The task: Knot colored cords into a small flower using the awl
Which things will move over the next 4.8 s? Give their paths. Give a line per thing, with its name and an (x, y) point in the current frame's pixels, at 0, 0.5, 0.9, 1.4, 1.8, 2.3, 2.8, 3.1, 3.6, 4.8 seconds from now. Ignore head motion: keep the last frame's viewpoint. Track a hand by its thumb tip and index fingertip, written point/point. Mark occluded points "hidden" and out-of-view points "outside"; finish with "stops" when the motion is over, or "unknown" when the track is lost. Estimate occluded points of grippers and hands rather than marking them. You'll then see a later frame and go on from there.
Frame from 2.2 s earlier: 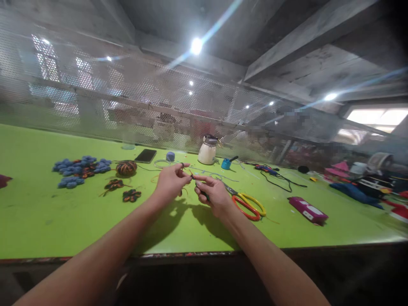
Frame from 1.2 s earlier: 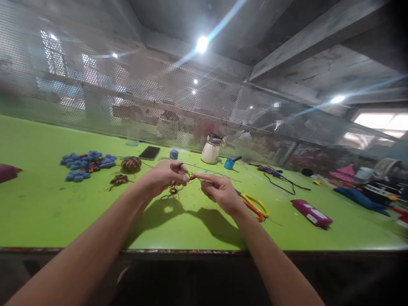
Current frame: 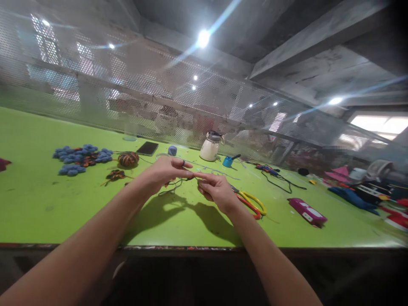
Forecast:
green-handled awl (hook): (200, 181) (199, 183) (202, 185) (204, 180) (205, 176) (207, 176) (205, 176) stops
left hand: (194, 175)/(193, 169) (193, 183)/(193, 160) (196, 178)/(197, 158) (197, 174)/(196, 160) (197, 173)/(194, 159) (195, 172)/(194, 159) (192, 172)/(195, 161) (191, 174)/(196, 162) (198, 176)/(202, 163) (197, 178)/(191, 157)
right hand: (198, 184)/(190, 173) (197, 186)/(189, 176) (198, 181)/(194, 174) (203, 175)/(199, 167) (205, 177)/(200, 170) (208, 177)/(202, 174) (206, 179)/(201, 176) (204, 179)/(199, 178) (201, 178)/(195, 168) (203, 177)/(197, 167)

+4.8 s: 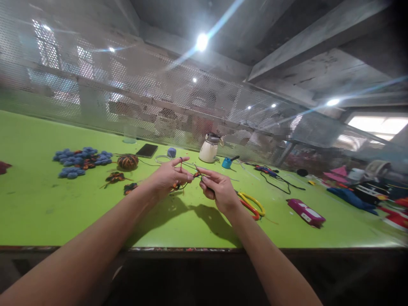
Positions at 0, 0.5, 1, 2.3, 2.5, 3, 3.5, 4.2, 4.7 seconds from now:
left hand: (195, 179)/(190, 159) (192, 174)/(190, 160) (190, 176)/(189, 160) (190, 173)/(187, 158) (189, 171)/(189, 158) (190, 174)/(188, 167) (195, 178)/(184, 173) (196, 180)/(192, 164) (195, 179)/(192, 166)
right hand: (201, 179)/(196, 169) (202, 181)/(195, 171) (207, 188)/(192, 176) (203, 185)/(191, 174) (203, 186)/(191, 174) (203, 180)/(196, 168) (202, 177)/(197, 167) (202, 177)/(197, 170) (202, 179)/(196, 171)

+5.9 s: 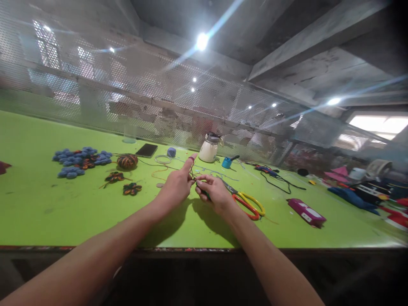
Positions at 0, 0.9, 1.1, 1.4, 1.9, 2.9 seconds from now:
green-handled awl (hook): (201, 190) (202, 179) (201, 178) (201, 179) (202, 180) (209, 177)
dark green and orange cord with knotted piece: (193, 178) (197, 175) (196, 173) (196, 173) (198, 175) (205, 169)
left hand: (193, 181)/(196, 156) (200, 175)/(185, 155) (200, 174)/(186, 151) (202, 175)/(186, 151) (201, 175)/(189, 152) (177, 165)/(176, 166)
right hand: (195, 181)/(197, 180) (202, 177)/(195, 166) (201, 177)/(195, 167) (199, 175)/(195, 168) (201, 174)/(199, 175) (209, 173)/(208, 179)

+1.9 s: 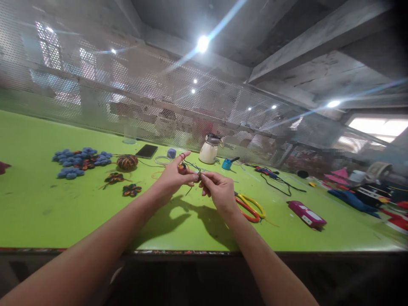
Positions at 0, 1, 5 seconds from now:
green-handled awl (hook): (202, 181) (210, 179) (239, 192)
dark green and orange cord with knotted piece: (198, 176) (206, 171) (231, 180)
left hand: (202, 176)/(190, 154) (178, 167)/(176, 167) unknown
right hand: (202, 176)/(199, 176) (209, 174)/(209, 181) (241, 172)/(243, 176)

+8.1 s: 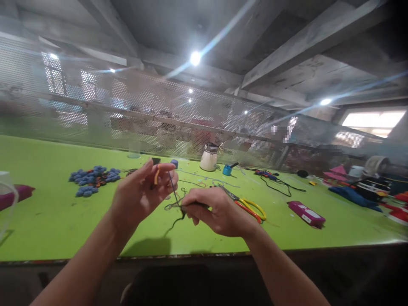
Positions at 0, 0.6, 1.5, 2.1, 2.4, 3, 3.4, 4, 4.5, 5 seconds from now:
green-handled awl (hook): (199, 204) (195, 179) (193, 185) (194, 185) (194, 185) (195, 183) (197, 184) (201, 193) (205, 191) (202, 185)
dark green and orange cord with knotted piece: (182, 209) (190, 180) (190, 184) (190, 181) stops
left hand: (155, 158)/(171, 170) (186, 171)/(190, 164) (187, 176)/(186, 167) (176, 162)/(186, 170) (179, 167)/(182, 165) (187, 180)/(193, 172) (195, 183)/(191, 167) (193, 184)/(178, 156) stops
right hand: (187, 204)/(182, 211) (192, 179)/(189, 182) (192, 184)/(190, 187) (193, 182)/(192, 183) (193, 186)/(191, 186) (194, 182)/(193, 184) (194, 182)/(193, 183) (196, 181)/(193, 177) (200, 184)/(194, 176) (200, 184)/(196, 178)

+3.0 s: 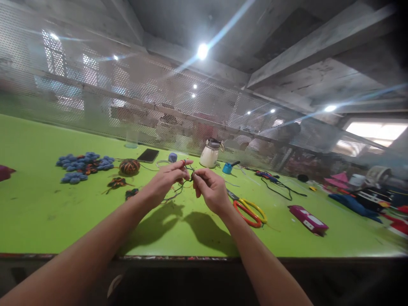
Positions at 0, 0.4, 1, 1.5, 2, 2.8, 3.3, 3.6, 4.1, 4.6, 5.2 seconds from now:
green-handled awl (hook): (196, 178) (197, 180) (202, 190) (206, 188) (204, 181) (205, 178) (205, 179) (205, 179) (203, 179) (204, 183) (202, 181)
left hand: (187, 174)/(194, 166) (195, 178)/(191, 161) (193, 179)/(179, 148) (194, 179)/(179, 149) (193, 179)/(178, 149) (193, 176)/(178, 147) (190, 175)/(179, 148) (191, 175)/(179, 148) (191, 175)/(184, 151) (191, 175)/(185, 154) (191, 177)/(187, 158)
right hand: (195, 177)/(193, 179) (195, 177)/(193, 178) (196, 176)/(193, 172) (201, 179)/(195, 170) (202, 180)/(197, 172) (206, 181)/(201, 175) (207, 181)/(201, 175) (207, 181)/(202, 176) (206, 182)/(201, 178) (202, 178)/(197, 176) (200, 176)/(195, 168)

